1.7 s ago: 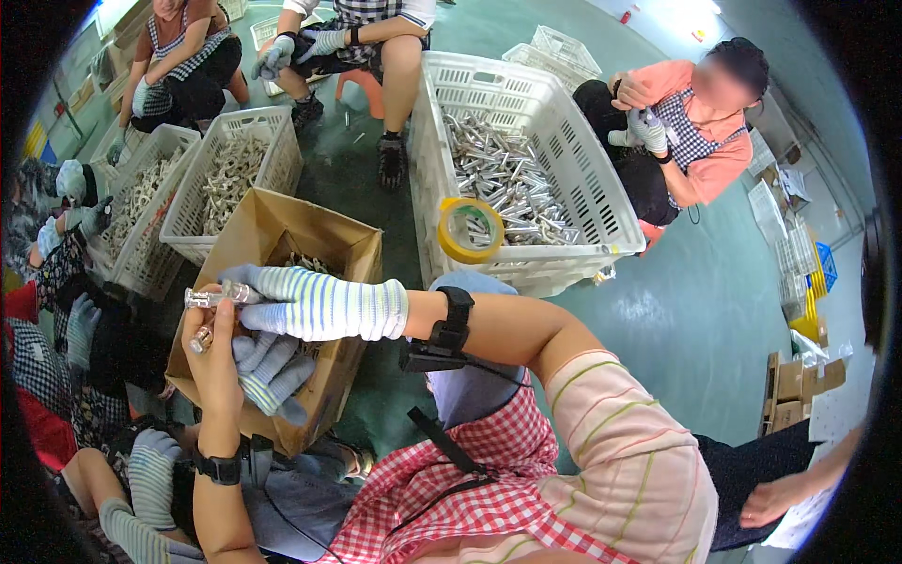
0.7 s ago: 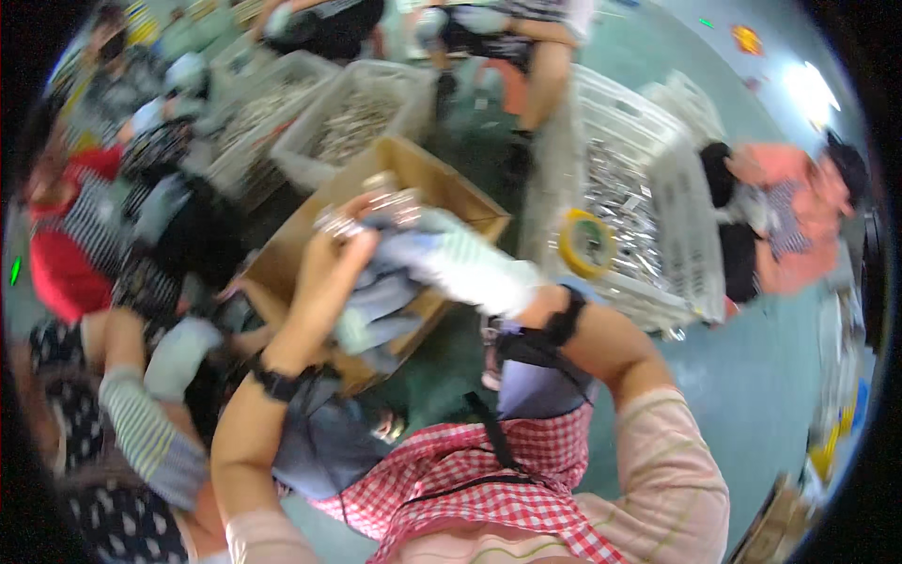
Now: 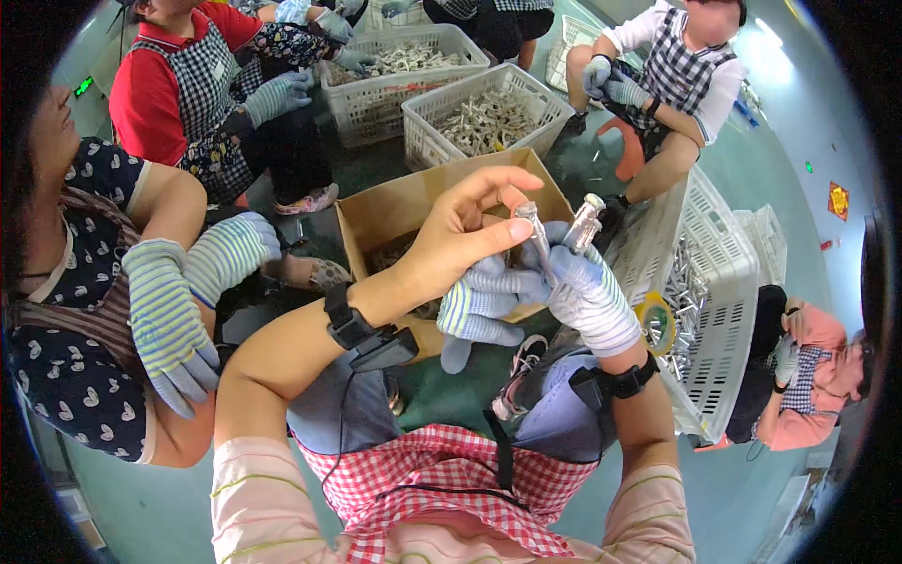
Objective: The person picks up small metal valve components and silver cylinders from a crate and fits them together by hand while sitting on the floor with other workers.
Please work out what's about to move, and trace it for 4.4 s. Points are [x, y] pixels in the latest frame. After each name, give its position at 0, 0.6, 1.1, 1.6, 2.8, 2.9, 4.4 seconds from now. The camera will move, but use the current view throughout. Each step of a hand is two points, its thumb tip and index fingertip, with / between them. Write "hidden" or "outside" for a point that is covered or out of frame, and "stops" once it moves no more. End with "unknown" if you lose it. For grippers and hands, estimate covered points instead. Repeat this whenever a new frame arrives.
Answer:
silver metal valve cylinder: [536, 233] [533, 227] [543, 212] [500, 225] [492, 232] [493, 231] [489, 209]
silver valve cylinder with yellowish tip: [582, 221] [579, 232] [580, 221] [546, 225] [535, 230] [536, 229] [541, 203]
silver metal valve cylinder: [586, 235] [583, 244] [588, 236] [563, 245] [553, 254] [553, 256] [571, 234]
left hand: [524, 224]/[531, 179] [530, 233]/[535, 210] [537, 231]/[546, 190] [534, 240]/[540, 185] [534, 247]/[531, 225] [535, 246]/[531, 224] [502, 188]/[515, 187]
right hand: [562, 245]/[527, 229] [543, 251]/[523, 231] [545, 237]/[533, 214] [526, 250]/[511, 230] [519, 259]/[501, 238] [517, 263]/[501, 240] [544, 234]/[525, 233]

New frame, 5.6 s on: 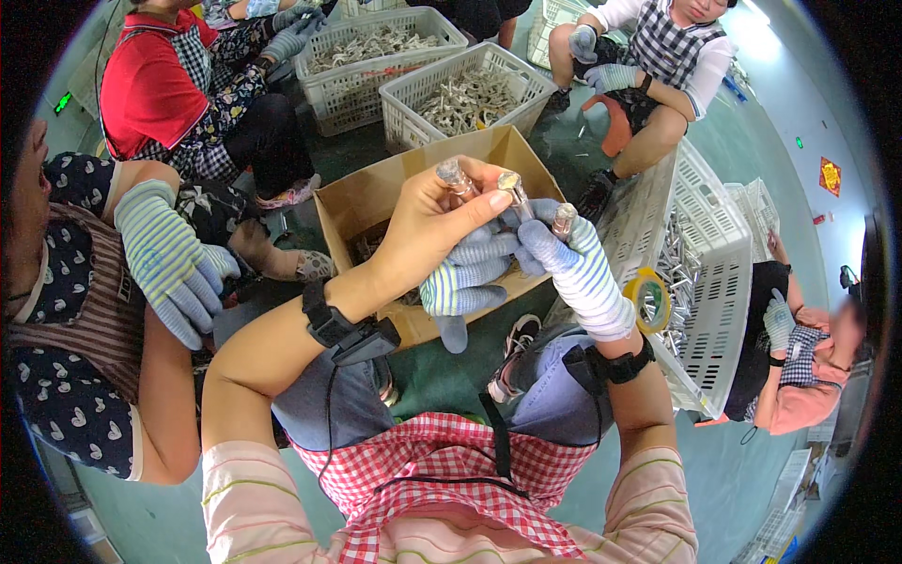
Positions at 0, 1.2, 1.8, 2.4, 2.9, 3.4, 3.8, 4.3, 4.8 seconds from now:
silver metal valve cylinder: [459, 183] [472, 185] [468, 184] [472, 186] [475, 184] [481, 191] [449, 178] [460, 199] [464, 206]
silver valve cylinder with yellowish tip: [517, 196] [514, 192] [513, 193] [518, 186] [516, 178] [501, 186] [477, 184] [490, 202] [496, 207]
silver metal valve cylinder: [564, 221] [558, 214] [557, 218] [558, 208] [557, 209] [540, 221] [562, 196] [536, 206] [524, 216]
loose striped gray work glove: [465, 279] [468, 285] [467, 289] [470, 289] [473, 287] [457, 290] [459, 281] [459, 294] [466, 298]
left hand: [501, 198]/[503, 178] [498, 190]/[504, 174] [499, 191]/[501, 177] [509, 189]/[507, 171] [510, 187]/[512, 167] [516, 202]/[522, 198] [496, 171]/[501, 177] [523, 214]/[523, 183] [527, 222]/[523, 192]
right hand: [525, 223]/[509, 213] [525, 219]/[504, 218] [519, 222]/[504, 219] [527, 213]/[508, 211] [521, 207]/[506, 204] [508, 220]/[500, 213] [538, 201]/[526, 195] [521, 221]/[514, 204] [516, 231]/[512, 202]

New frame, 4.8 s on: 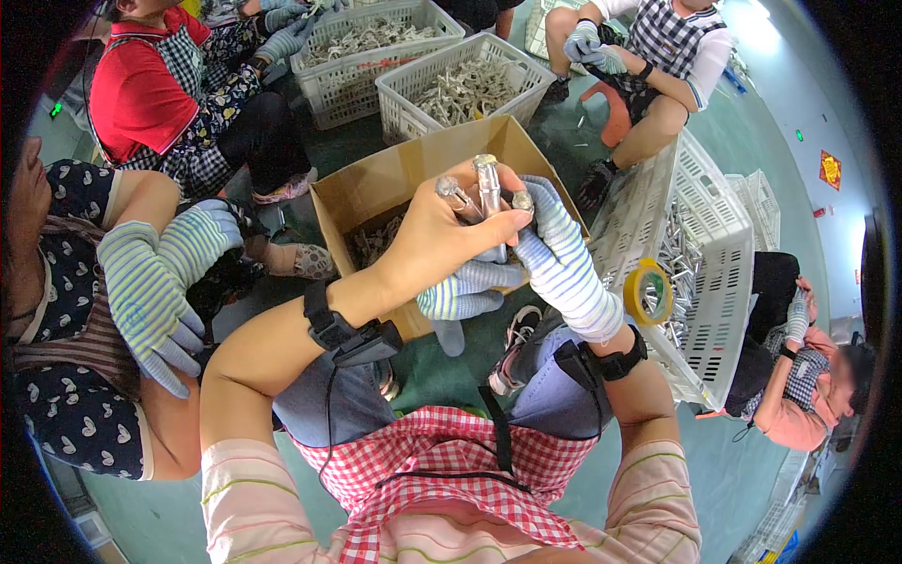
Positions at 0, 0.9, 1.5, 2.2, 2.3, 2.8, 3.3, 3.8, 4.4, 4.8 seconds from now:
silver metal valve cylinder: [521, 209] [525, 210] [535, 223] [535, 224] [538, 221] [537, 219] [537, 217] stops
left hand: [524, 215]/[519, 185] [524, 222]/[520, 189] [520, 212]/[528, 210] [521, 215]/[529, 212] [525, 217]/[532, 209] [525, 215]/[528, 206] [525, 218]/[530, 206] [522, 206]/[527, 201] stops
right hand: [513, 224]/[508, 195] [509, 232]/[507, 199] [508, 232]/[498, 194] [507, 233]/[496, 198] [511, 233]/[498, 201] [512, 234]/[496, 205] [511, 227]/[492, 207] [507, 234]/[487, 203] [503, 239]/[487, 213] [503, 238]/[486, 211]

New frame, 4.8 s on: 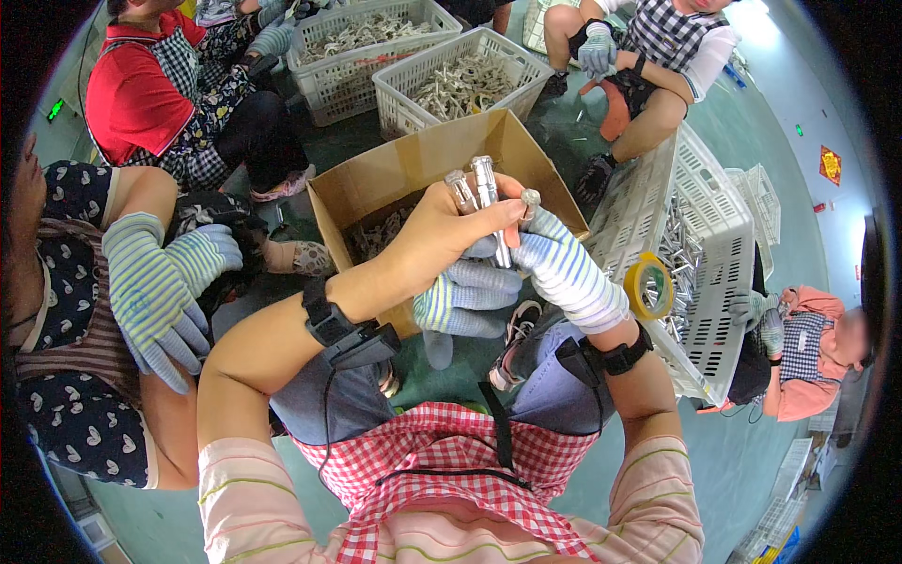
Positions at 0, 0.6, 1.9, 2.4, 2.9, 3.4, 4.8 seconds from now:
silver metal valve cylinder: [464, 195] [462, 201] [464, 221] [464, 221] [462, 220] [460, 207] [414, 179]
silver valve cylinder with yellowish tip: [490, 202] [490, 206] [492, 212] [492, 211] [491, 208] [486, 193] [440, 179]
silver metal valve cylinder: [528, 206] [524, 208] [524, 220] [526, 223] [525, 219] [518, 196] [514, 171]
loose striped gray work glove: [458, 299] [460, 300] [461, 298] [462, 300] [463, 297] [468, 288] [453, 276]
left hand: [520, 201]/[523, 191] [523, 213]/[522, 197] [524, 238]/[528, 201] [524, 241]/[527, 208] [521, 235]/[523, 207] [519, 210]/[522, 182] [465, 174]/[465, 161]
right hand: [500, 232]/[482, 205] [499, 230]/[483, 197] [496, 233]/[491, 191] [492, 232]/[482, 202] [494, 227]/[483, 206] [497, 225]/[494, 208] [506, 197]/[493, 186]

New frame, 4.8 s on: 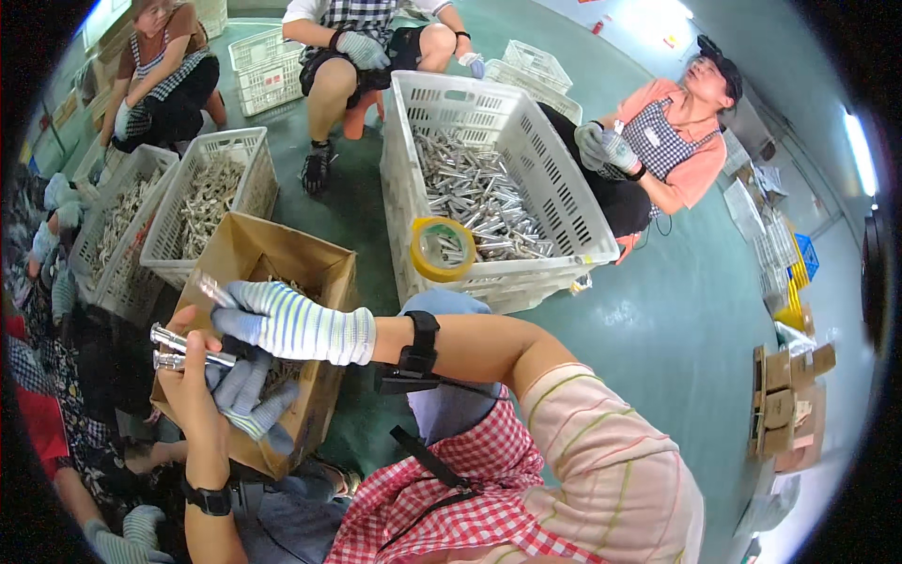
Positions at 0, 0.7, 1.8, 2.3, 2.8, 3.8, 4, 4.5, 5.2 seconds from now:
silver metal valve cylinder: [172, 362] [186, 356] [192, 318] [192, 320] [192, 324] [200, 319] [201, 320] [210, 340] [199, 354]
silver valve cylinder with yellowish tip: [186, 345] [187, 340] [198, 306] [198, 307] [198, 310] [211, 303] [210, 306] [210, 295] [204, 315]
silver metal valve cylinder: [218, 293] [217, 331] [222, 301] [224, 303] [223, 307] [232, 293] [233, 296] [234, 288] [237, 298]
loose striped gray work glove: [254, 402] [255, 399] [256, 396] [253, 394] [253, 398] [238, 397] [242, 400] [239, 406] [234, 407]
left hand: [194, 327]/[194, 312] [209, 328]/[208, 317] [200, 327]/[204, 310] [197, 326]/[205, 321] [199, 330]/[203, 318] [208, 323]/[189, 298] [214, 323]/[202, 300] [205, 326]/[193, 312] [195, 333]/[182, 304]
right hand: [224, 322]/[220, 315] [220, 365]/[219, 372] [223, 342]/[208, 338] [226, 338]/[209, 333] [228, 347]/[211, 340] [227, 326]/[216, 322] [227, 331]/[214, 323] [226, 318]/[214, 314] [234, 337]/[217, 324]

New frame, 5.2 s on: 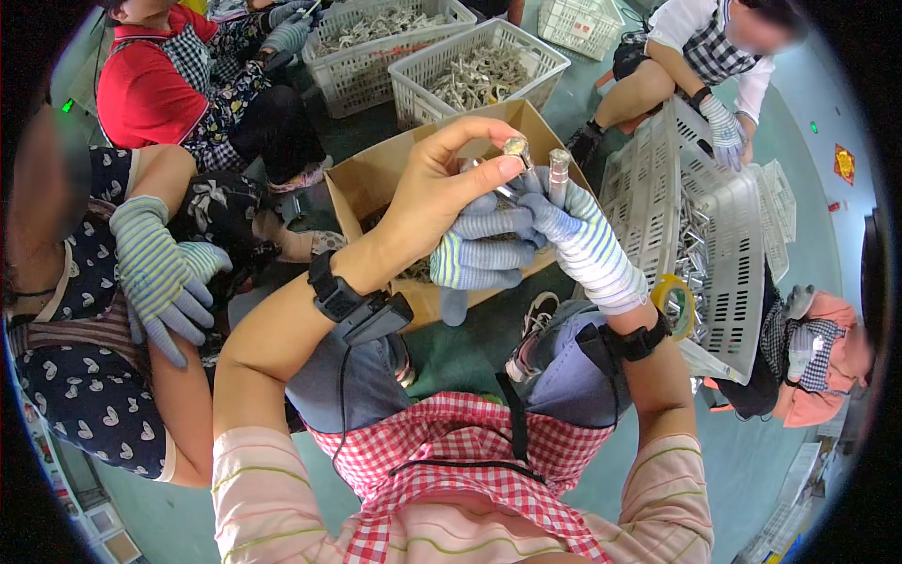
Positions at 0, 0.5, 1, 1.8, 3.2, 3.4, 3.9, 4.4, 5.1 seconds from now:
silver metal valve cylinder: [493, 183] [498, 187] [483, 177] [481, 174] [497, 160] [495, 170] [509, 192] [518, 197] [553, 175]
silver valve cylinder with yellowish tip: [523, 161] [525, 161] [522, 162] [518, 168] [537, 152] [531, 160] [549, 150] [561, 148] [582, 133]
silver metal valve cylinder: [558, 176] [563, 176] [570, 177] [572, 189] [577, 176] [574, 183] [583, 172] [593, 174] [603, 155]
loose striped gray work glove: [479, 252] [481, 254] [477, 261] [486, 262] [486, 270] [479, 263] [467, 253] [459, 260] [461, 265]
left hand: [514, 166]/[517, 133] [511, 166]/[517, 137] [525, 178]/[529, 127] [524, 182]/[521, 153] [521, 171]/[499, 102] [507, 144]/[506, 97] [502, 147]/[534, 151] [530, 180]/[540, 163] [529, 219]/[547, 148]
right hand: [530, 201]/[507, 176] [529, 196]/[507, 183] [537, 184]/[513, 170] [529, 200]/[515, 175] [537, 181]/[520, 164] [532, 194]/[516, 176] [548, 178]/[527, 176] [554, 175]/[539, 170] [585, 160]/[546, 172]

